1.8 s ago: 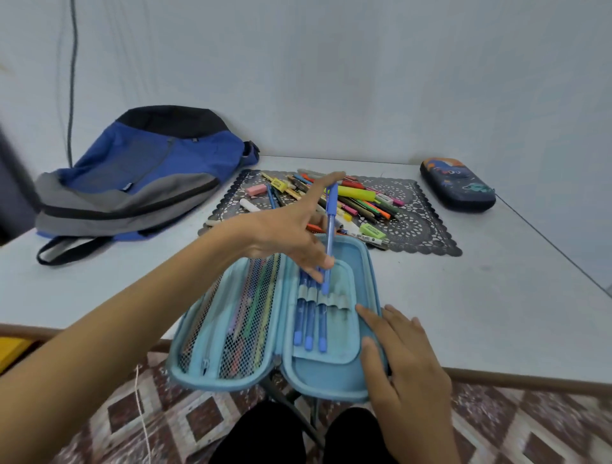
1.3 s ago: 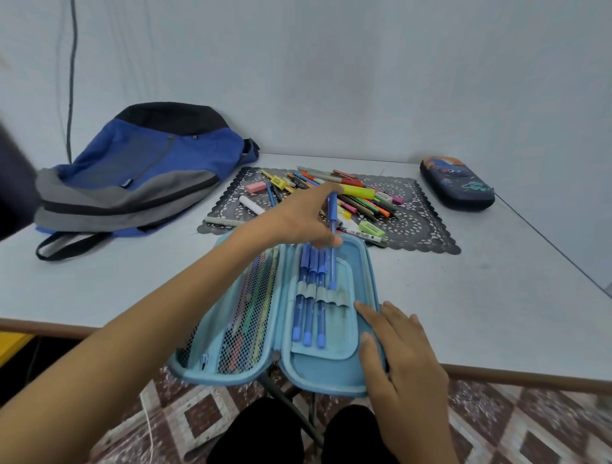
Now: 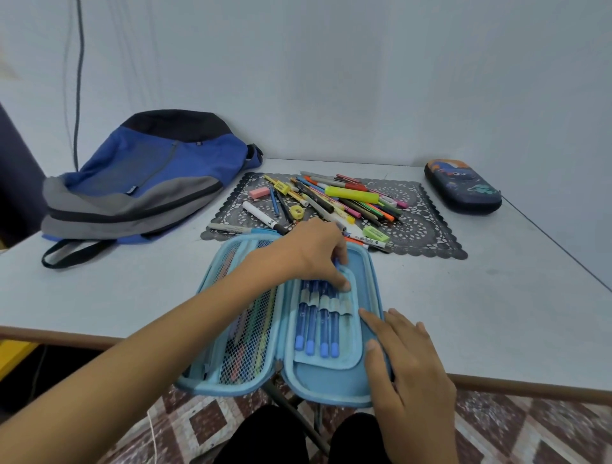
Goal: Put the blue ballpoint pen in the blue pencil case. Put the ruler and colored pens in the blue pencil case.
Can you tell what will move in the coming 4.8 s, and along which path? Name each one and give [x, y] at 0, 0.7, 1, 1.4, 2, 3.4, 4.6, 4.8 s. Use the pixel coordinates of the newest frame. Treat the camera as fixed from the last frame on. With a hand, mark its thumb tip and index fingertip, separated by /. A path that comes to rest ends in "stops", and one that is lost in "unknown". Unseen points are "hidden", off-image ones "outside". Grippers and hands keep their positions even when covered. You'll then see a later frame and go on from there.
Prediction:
translucent pen with yellow end: [323, 211] [335, 221] [339, 204] [345, 176] [352, 255] [345, 314] [292, 308] [290, 308]
left hand: [354, 286]/[345, 263] [318, 210]/[342, 217] [323, 208]/[341, 213] [334, 140]/[337, 124] [361, 222]/[357, 216] [356, 270]/[347, 266] [291, 235]/[296, 224] [288, 234]/[295, 225]
right hand: [374, 341]/[358, 311] [371, 342]/[356, 311] [373, 342]/[358, 310] [374, 341]/[359, 310] [376, 342]/[360, 312] [379, 341]/[362, 311] [353, 338]/[351, 300] [360, 267]/[356, 254]

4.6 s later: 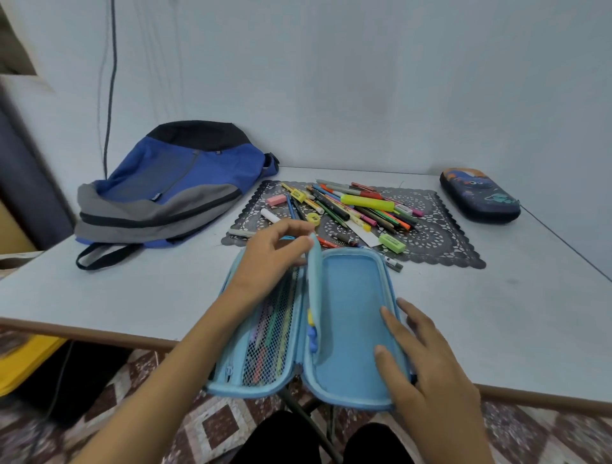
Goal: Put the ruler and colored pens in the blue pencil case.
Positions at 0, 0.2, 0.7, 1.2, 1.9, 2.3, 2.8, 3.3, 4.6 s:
red and white ruler: [361, 232] [361, 232] [353, 225] [345, 257] [330, 323] stops
green eraser: [392, 243] [392, 243] [392, 243] [392, 243] [392, 243] [392, 243] [392, 243] [394, 242] [326, 265]
right hand: [372, 343]/[368, 306] [378, 274]/[374, 261] [355, 238]/[373, 235] [370, 223]/[369, 217] [332, 347]/[325, 312] [330, 337]/[318, 304] [328, 342]/[321, 305] [405, 243]/[395, 236] [334, 265]/[326, 262]

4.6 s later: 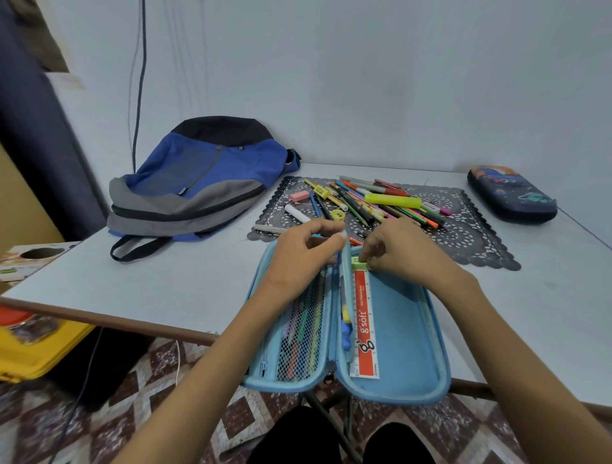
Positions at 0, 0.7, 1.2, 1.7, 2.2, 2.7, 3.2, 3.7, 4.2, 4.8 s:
yellow pencil sharpener: [338, 214] [348, 226] [395, 260] [389, 262] stops
white eraser: [430, 207] [430, 207] [430, 207] [430, 207] [430, 207] [438, 205] [445, 204] [360, 279] [364, 273] [364, 273]
right hand: [363, 263]/[355, 260] [351, 228]/[352, 227] [404, 262]/[390, 259] [397, 265]/[382, 265] [443, 208]/[428, 195] [449, 215]/[438, 214] [447, 208]/[448, 198] [358, 279]/[352, 274] [398, 219]/[387, 214] [390, 234]/[395, 230]

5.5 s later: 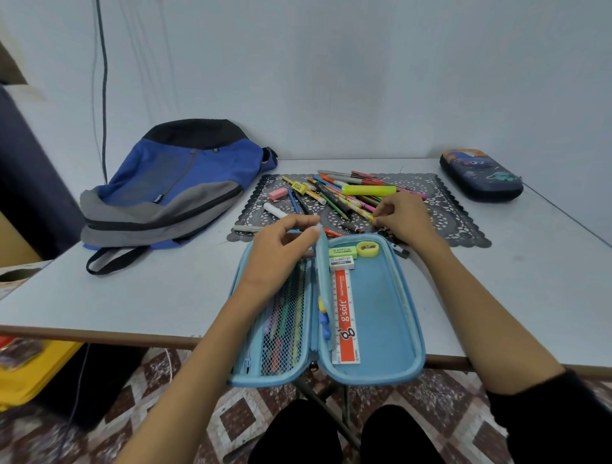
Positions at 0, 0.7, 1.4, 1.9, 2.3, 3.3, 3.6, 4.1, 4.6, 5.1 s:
pink felt-tip pen: [363, 205] [366, 207] [380, 196] [341, 316] stops
right hand: [374, 222]/[373, 218] [387, 216]/[382, 216] [411, 151]/[417, 141] [332, 259]/[331, 256] [334, 261]/[334, 258] [407, 209]/[395, 203] [396, 209]/[398, 210] [388, 211]/[388, 203] [393, 212]/[394, 213] [407, 148]/[406, 151]

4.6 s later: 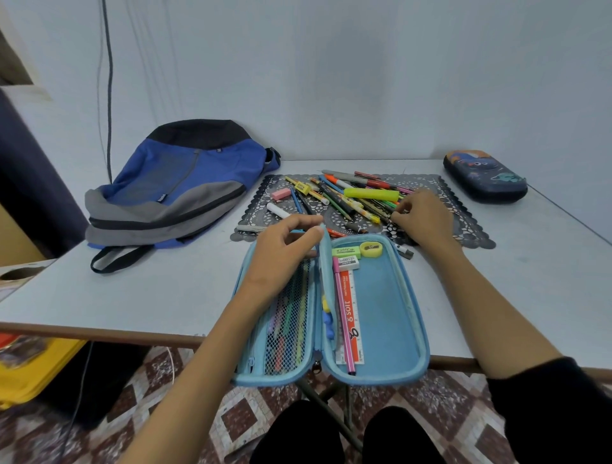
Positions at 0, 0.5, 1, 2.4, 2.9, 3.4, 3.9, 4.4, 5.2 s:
white eraser: [348, 263] [348, 263] hidden [369, 258] [371, 258] stops
black felt-tip pen: [380, 210] [389, 206] [351, 318] [361, 319] [350, 321] [343, 319] stops
orange felt-tip pen: [399, 205] [399, 205] [399, 205] [399, 205] [399, 205] [399, 205] [404, 207] [408, 187] [351, 319]
right hand: [396, 212]/[397, 214] [411, 148]/[410, 150] [345, 259]/[342, 262] [383, 253]/[373, 249] [346, 300]/[335, 288] [341, 298]/[333, 283] [425, 220]/[412, 214] [427, 177]/[427, 176] [340, 266]/[345, 264]

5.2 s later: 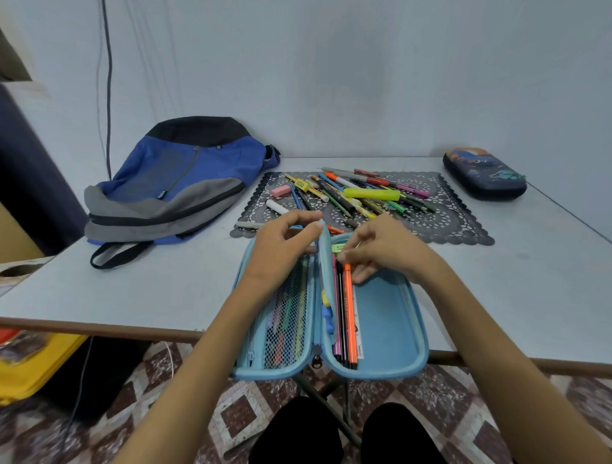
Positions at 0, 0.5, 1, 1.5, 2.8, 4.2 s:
green felt-tip pen: [394, 206] [394, 206] [395, 206] [405, 187] [360, 316] [360, 316]
purple felt-tip pen: hidden hidden hidden hidden [375, 187] [403, 169]
right hand: [339, 262]/[344, 260] [339, 251]/[343, 251] [398, 216]/[412, 218] [418, 171]/[418, 172] [406, 196]/[395, 190] [427, 146]/[432, 143]

